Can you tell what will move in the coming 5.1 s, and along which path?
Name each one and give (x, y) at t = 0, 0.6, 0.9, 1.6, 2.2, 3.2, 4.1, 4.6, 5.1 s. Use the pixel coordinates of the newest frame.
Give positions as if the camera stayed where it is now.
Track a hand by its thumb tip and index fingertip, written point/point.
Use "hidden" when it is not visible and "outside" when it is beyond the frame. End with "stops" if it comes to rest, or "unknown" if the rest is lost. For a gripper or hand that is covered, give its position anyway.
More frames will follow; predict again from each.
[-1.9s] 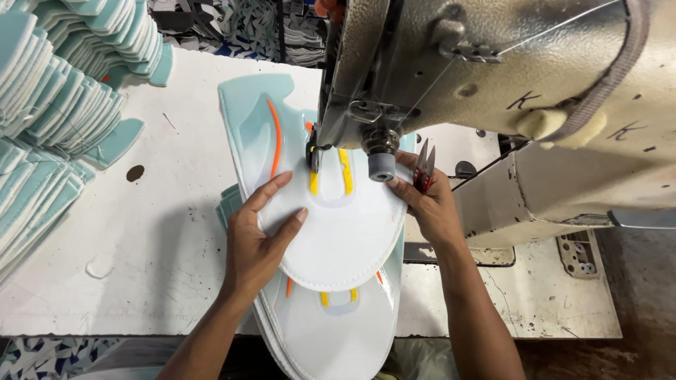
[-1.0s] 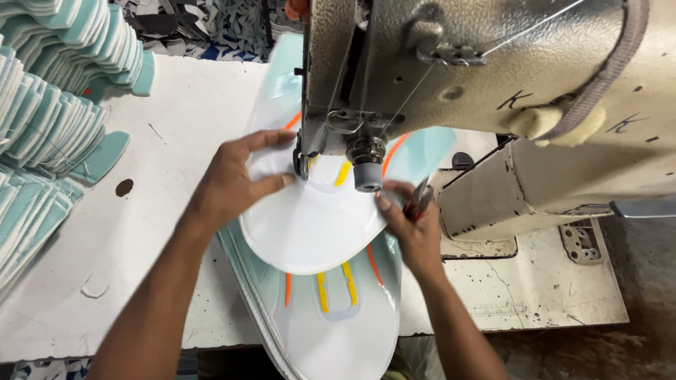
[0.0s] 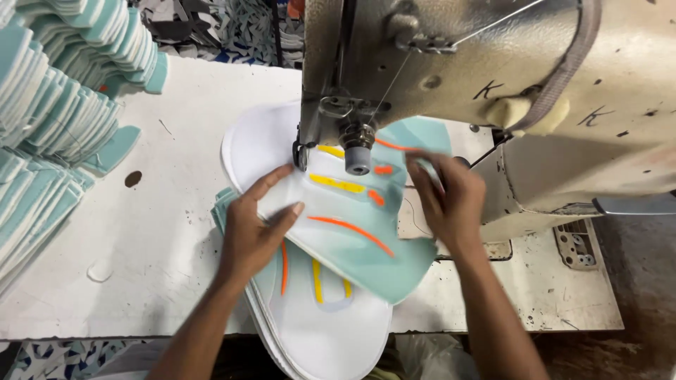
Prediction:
mint and white shoe upper: (333, 179) (313, 189) (303, 188) (314, 166) (291, 136) (291, 136) (291, 136) (291, 136) (278, 34)
mint and white shoe upper: (327, 290) (327, 290) (327, 290) (327, 290) (325, 284) (314, 260) (317, 200) (311, 190) (314, 177)
red-handled thread snips: (390, 240) (426, 223) (415, 226) (422, 173) (404, 280) (415, 276) (412, 210) (402, 198) hidden
left hand: (298, 204)/(286, 163) (266, 201)/(239, 147) (259, 203)/(245, 161) (249, 161)/(231, 127) (285, 291)/(250, 253) (268, 259)/(262, 233) (274, 187)/(264, 164) (225, 156)/(197, 132) (226, 86)/(246, 85)
right hand: (413, 169)/(413, 156) (392, 230)/(395, 212) (386, 224)/(387, 209) (396, 176)/(390, 168) (370, 284)/(404, 247) (383, 271)/(392, 246) (373, 208)/(378, 185) (385, 202)/(388, 177) (371, 125)/(373, 126)

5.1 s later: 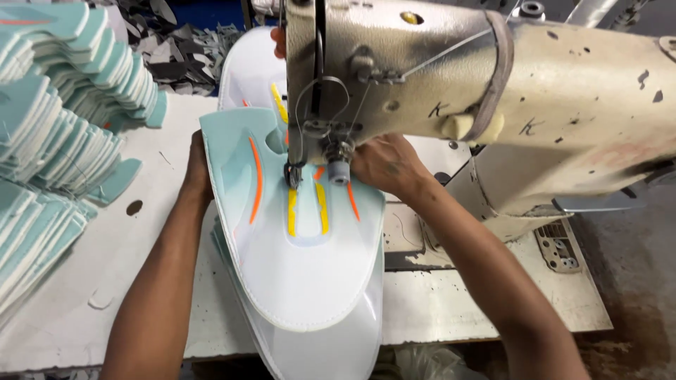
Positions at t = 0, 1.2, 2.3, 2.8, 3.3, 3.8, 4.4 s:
mint and white shoe upper: (264, 84) (258, 115) stops
mint and white shoe upper: (306, 211) (306, 211) (313, 205) (311, 189) (322, 203) (330, 204) (316, 224)
red-handled thread snips: hidden hidden (393, 187) (391, 181) (366, 267) (388, 241) (413, 211)
left hand: (217, 130)/(236, 127) (214, 101)/(168, 103) (290, 227)/(269, 192) (287, 204)/(270, 169) (248, 218)/(190, 181) (309, 238)/(290, 205) (269, 217)/(265, 176)
right hand: (354, 155)/(356, 156) (367, 160)/(381, 155) (365, 194)/(365, 177) (366, 187)/(365, 177) (340, 266)/(337, 242) (399, 234)/(391, 225) (386, 220)/(391, 207)

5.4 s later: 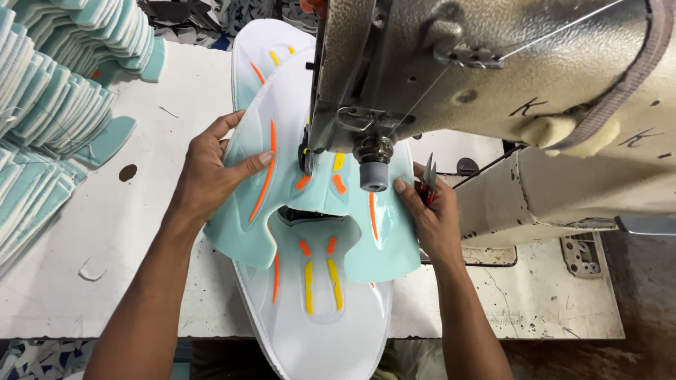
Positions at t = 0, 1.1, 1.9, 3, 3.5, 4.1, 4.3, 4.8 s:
mint and white shoe upper: (322, 171) (298, 114) (298, 114) (298, 114) (284, 12) (277, 18) (282, 53) hidden
mint and white shoe upper: (322, 283) (324, 348) (319, 256) (324, 203) (328, 197) (328, 197) (328, 197) (336, 220)
red-handled thread snips: (428, 184) hidden (430, 265) (425, 204) hidden hidden hidden (440, 219)
left hand: (269, 159)/(253, 117) (255, 350)/(212, 309) (273, 220)/(262, 196) (223, 164)/(192, 137) (233, 96)/(248, 90) (252, 57)/(229, 19) (210, 145)/(185, 118) (306, 258)/(290, 213)
right hand: (401, 182)/(400, 166) outside/(416, 335) (387, 253)/(417, 213) (412, 206)/(421, 175) (382, 131)/(388, 127) (389, 119)/(394, 109) (436, 185)/(446, 161) (400, 222)/(397, 197)

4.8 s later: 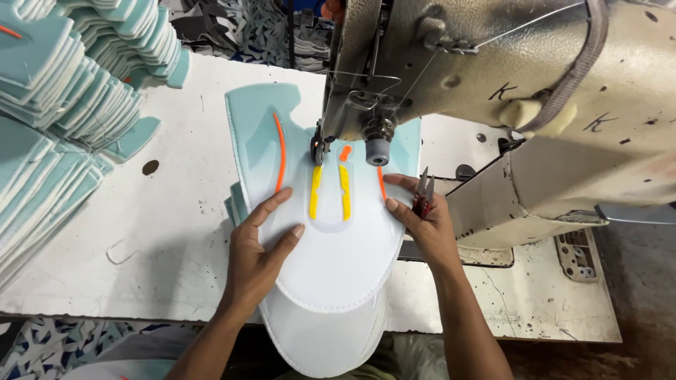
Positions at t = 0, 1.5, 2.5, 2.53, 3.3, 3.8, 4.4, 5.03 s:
mint and white shoe upper: (330, 195) (331, 154) (342, 167) (342, 169) (334, 177) (325, 189) (321, 168) (325, 147)
red-handled thread snips: (423, 197) (414, 158) (363, 251) (360, 255) (407, 142) (420, 213) (413, 194) (410, 242)
left hand: (302, 227)/(290, 189) (303, 164)/(292, 129) (317, 228)/(281, 189) (322, 223)/(290, 185) (286, 179)/(288, 144) (272, 212)/(249, 168) (267, 169)/(253, 128) (206, 189)/(200, 173)
right hand: (387, 200)/(385, 180) (383, 159)/(383, 145) (344, 238)/(360, 209) (340, 242)/(356, 212) (389, 154)/(393, 144) (389, 209)/(388, 202) (383, 187)/(384, 181) (407, 201)/(405, 203)

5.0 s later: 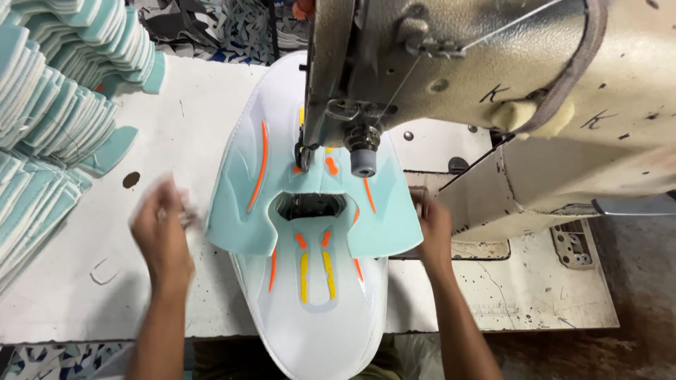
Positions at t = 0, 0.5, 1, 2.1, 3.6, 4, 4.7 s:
mint and white shoe upper: (317, 158) (317, 158) (317, 158) (317, 158) (250, 75) (253, 8) hidden
mint and white shoe upper: (316, 275) (317, 301) outside (311, 229) (304, 190) stops
red-handled thread snips: (409, 247) (408, 282) outside (414, 230) (392, 184) (409, 195) (438, 213)
left hand: (193, 201)/(185, 184) (278, 288)/(235, 261) outside (268, 203)/(259, 180) (210, 114)/(225, 106) (236, 61)/(240, 52) (221, 182)/(208, 141)
right hand: (404, 204)/(402, 205) (371, 285)/(396, 254) (420, 348)/(500, 321) (368, 227)/(388, 195) (384, 191)/(396, 171) (367, 130)/(370, 135) (407, 211)/(416, 174)

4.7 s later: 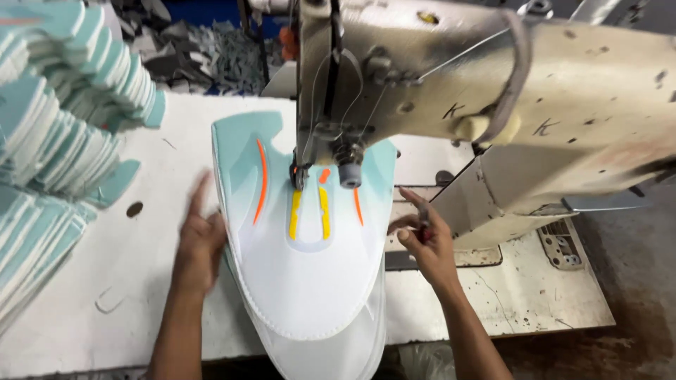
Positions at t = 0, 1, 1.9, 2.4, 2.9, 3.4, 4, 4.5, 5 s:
mint and white shoe upper: (308, 214) (313, 186) (319, 191) (325, 194) (323, 201) (303, 217) (301, 192) (298, 171) (298, 171)
mint and white shoe upper: (320, 357) (320, 357) (320, 357) (320, 357) (320, 357) (320, 357) (320, 357) (320, 357) (309, 309)
red-handled thread snips: (423, 224) (390, 172) (356, 254) (373, 201) (388, 153) (400, 236) (395, 199) (391, 285) (388, 296)
left hand: (222, 212)/(207, 175) (293, 210)/(278, 178) (252, 198)/(205, 158) (303, 229)/(280, 195) (277, 205)/(278, 171) (258, 222)/(241, 188) (256, 187)/(234, 157) (241, 298)/(219, 274) (274, 322)/(237, 300)
right hand: (395, 224)/(400, 190) (360, 181)/(360, 164) (331, 249)/(334, 226) (384, 239)/(375, 232) (374, 167)/(388, 165) (371, 235)/(371, 218) (367, 198)/(368, 185) (370, 279)/(383, 260) (360, 303)/(380, 282)

